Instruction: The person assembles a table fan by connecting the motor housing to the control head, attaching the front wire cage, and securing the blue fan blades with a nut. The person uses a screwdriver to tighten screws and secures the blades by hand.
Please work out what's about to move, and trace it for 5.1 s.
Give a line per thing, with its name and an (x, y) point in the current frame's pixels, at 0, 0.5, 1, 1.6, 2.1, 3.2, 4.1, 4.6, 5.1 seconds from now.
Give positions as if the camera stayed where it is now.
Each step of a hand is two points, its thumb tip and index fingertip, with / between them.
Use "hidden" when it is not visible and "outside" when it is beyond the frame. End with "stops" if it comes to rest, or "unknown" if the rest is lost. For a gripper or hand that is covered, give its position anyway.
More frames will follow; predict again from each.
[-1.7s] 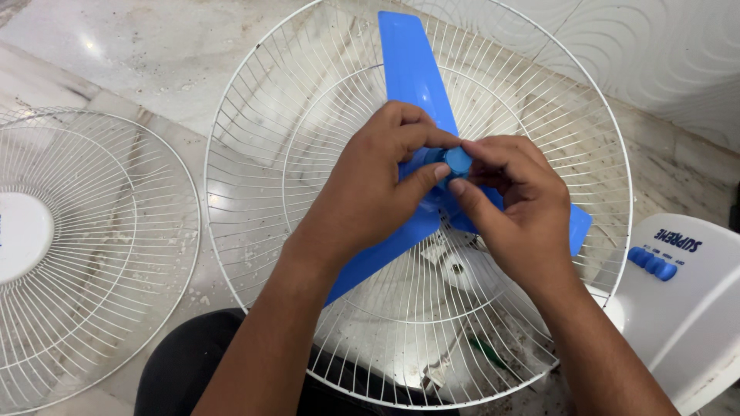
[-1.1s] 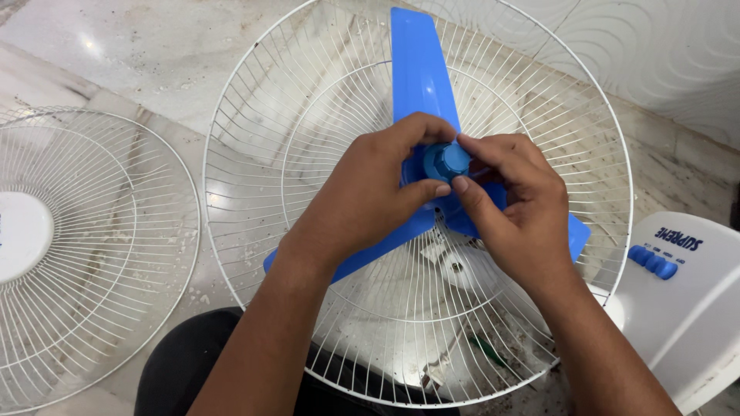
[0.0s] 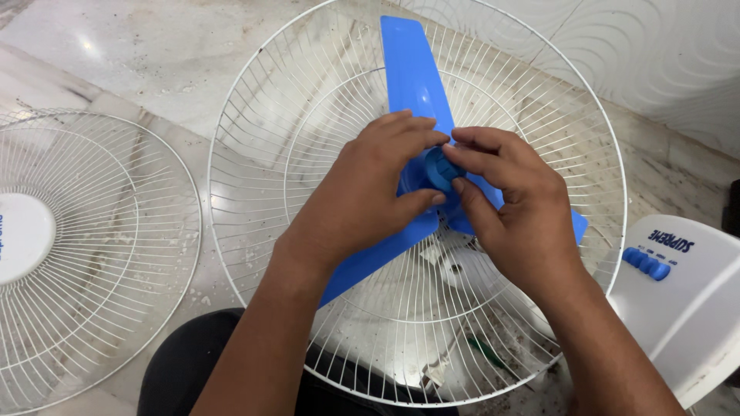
left hand: (434, 199)/(441, 139) (451, 189)/(437, 156) (448, 193)/(435, 159) (446, 196)/(437, 154) (442, 195)/(437, 146) (442, 200)/(461, 102) (419, 174)/(445, 120) (410, 171)/(445, 116) (423, 169)/(448, 131)
right hand: (457, 185)/(446, 151) (451, 178)/(462, 149) (451, 182)/(454, 150) (449, 177)/(460, 150) (450, 178)/(455, 150) (449, 181)/(453, 152) (457, 182)/(467, 143) stops

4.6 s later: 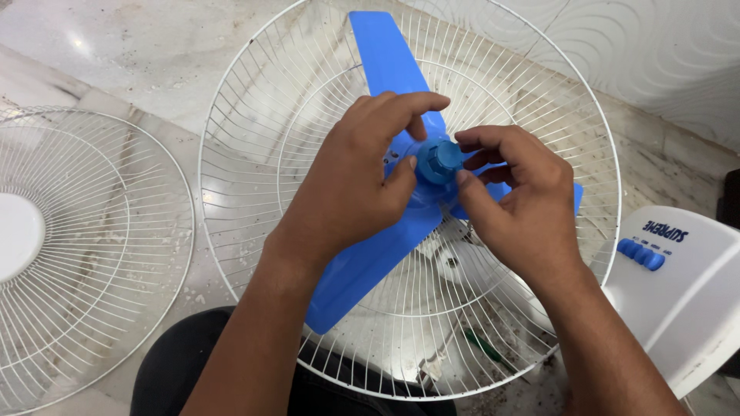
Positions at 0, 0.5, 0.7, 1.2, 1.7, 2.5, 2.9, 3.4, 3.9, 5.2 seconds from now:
left hand: (404, 166)/(440, 108) (418, 164)/(443, 124) (416, 169)/(445, 122) (425, 179)/(437, 125) (423, 175)/(434, 131) (424, 177)/(423, 148) (428, 163)/(439, 122) (428, 174)/(436, 143) (425, 171)/(428, 150) (436, 175)/(435, 146)
right hand: (458, 173)/(461, 139) (462, 174)/(464, 141) (450, 178)/(458, 141) (447, 181)/(456, 141) (464, 179)/(465, 129) (449, 182)/(448, 137) (443, 180)/(455, 139) (439, 181)/(451, 147) (458, 174)/(457, 142) (438, 188)/(448, 147)

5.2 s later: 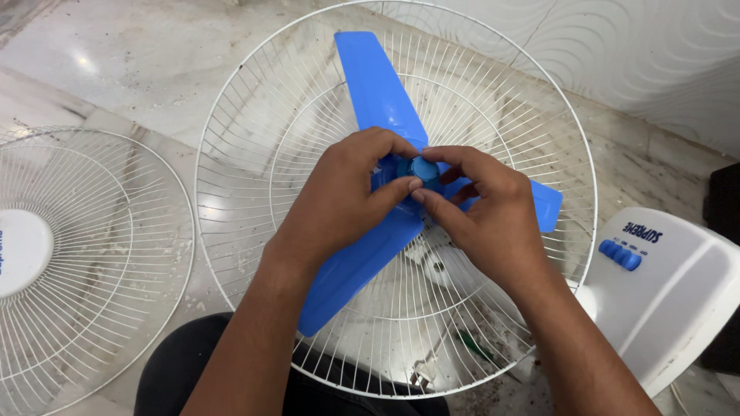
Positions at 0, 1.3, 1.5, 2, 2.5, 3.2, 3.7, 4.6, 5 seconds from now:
left hand: (415, 183)/(413, 155) (414, 178)/(402, 155) (412, 172)/(408, 155) (410, 175)/(407, 156) (408, 172)/(412, 136) (412, 176)/(413, 154) (410, 175)/(412, 149) (405, 180)/(412, 152) (407, 180)/(408, 147)

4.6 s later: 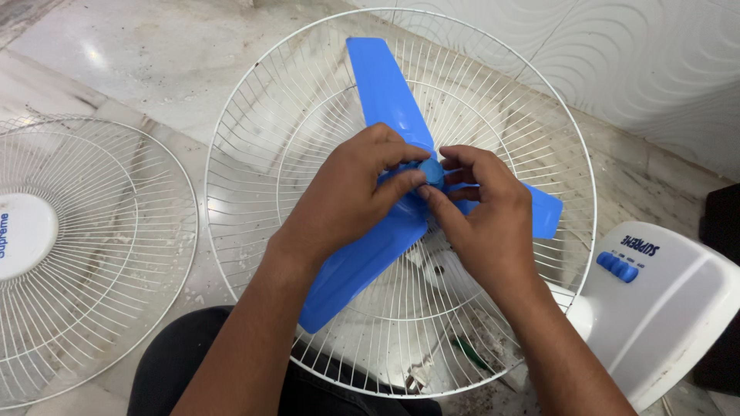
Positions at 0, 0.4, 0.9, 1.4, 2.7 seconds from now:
left hand: (417, 180)/(425, 154) (419, 181)/(422, 148) (408, 186)/(421, 144) (415, 203)/(427, 137) (414, 207)/(412, 151)
right hand: (427, 193)/(443, 152) (421, 203)/(437, 160) (437, 195)/(437, 161) (435, 191)/(445, 152) (447, 183)/(446, 148)

